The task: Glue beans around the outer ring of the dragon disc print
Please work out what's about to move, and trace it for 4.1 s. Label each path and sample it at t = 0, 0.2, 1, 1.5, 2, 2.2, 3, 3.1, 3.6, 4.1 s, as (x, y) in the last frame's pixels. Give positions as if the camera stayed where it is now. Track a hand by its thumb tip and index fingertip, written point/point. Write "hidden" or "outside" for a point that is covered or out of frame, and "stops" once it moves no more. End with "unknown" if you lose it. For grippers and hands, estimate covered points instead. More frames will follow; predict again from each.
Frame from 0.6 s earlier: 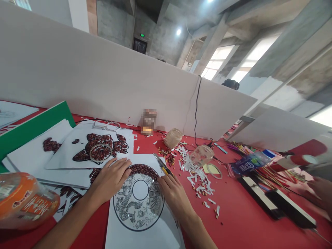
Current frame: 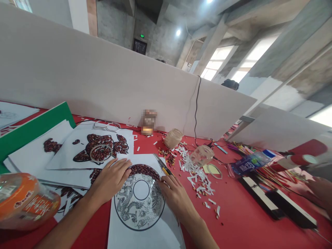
right hand: (162, 185)/(157, 184) (169, 186)/(158, 181) (167, 194)/(156, 183) (163, 182)/(158, 181) (162, 176)/(160, 181) (174, 158)/(171, 158) (171, 180)/(167, 180) (168, 182)/(165, 184) (164, 191)/(158, 186) unknown

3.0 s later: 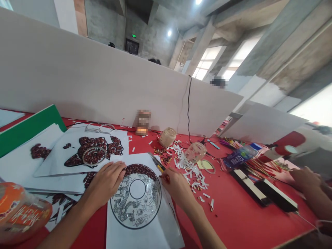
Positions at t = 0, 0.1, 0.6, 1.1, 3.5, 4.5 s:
right hand: (166, 178)/(163, 179) (164, 181)/(161, 182) (160, 190)/(154, 185) unknown

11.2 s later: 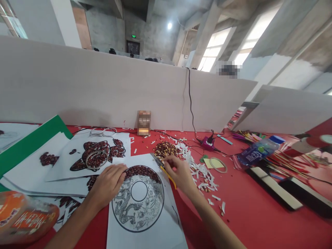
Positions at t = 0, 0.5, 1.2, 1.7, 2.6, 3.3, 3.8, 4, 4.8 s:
right hand: (165, 162)/(162, 162) (166, 183)/(162, 185) (164, 185)/(159, 186) (164, 191)/(157, 190) (164, 153)/(162, 155) (160, 183)/(158, 187) (160, 186)/(158, 190) (166, 185)/(160, 181) (167, 158)/(165, 160)

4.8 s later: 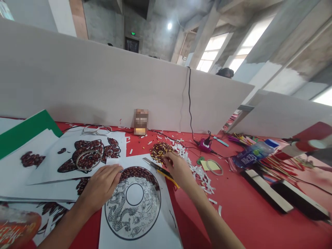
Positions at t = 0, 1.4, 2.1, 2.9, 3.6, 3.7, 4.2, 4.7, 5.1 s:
right hand: (164, 161)/(162, 163) (166, 160)/(162, 160) (159, 185)/(155, 189) (158, 184)/(155, 187) (166, 196)/(153, 187) (166, 196)/(153, 187) (160, 161)/(161, 165) (159, 174)/(154, 175) (152, 184)/(152, 188)

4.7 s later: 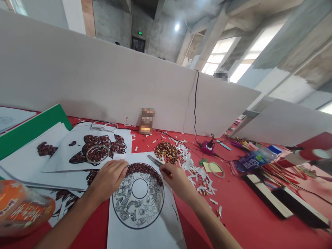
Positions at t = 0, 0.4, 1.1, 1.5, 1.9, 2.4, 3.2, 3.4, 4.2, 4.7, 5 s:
left hand: (126, 169)/(130, 166) (126, 169)/(130, 166) (126, 169)/(130, 166) (126, 169)/(130, 166) (126, 168)/(130, 165) (129, 168)/(132, 163) outside/(189, 231) outside/(193, 236) outside/(189, 235) outside/(190, 236) (179, 211)/(186, 212)
right hand: (164, 171)/(159, 172) (157, 180)/(156, 184) (156, 182)/(157, 186) (159, 189)/(155, 184) (159, 188)/(154, 182) (161, 190)/(154, 183) (178, 173)/(172, 170) (179, 164)/(174, 163) (170, 158)/(166, 158) (168, 155)/(166, 157) (167, 155)/(166, 157)

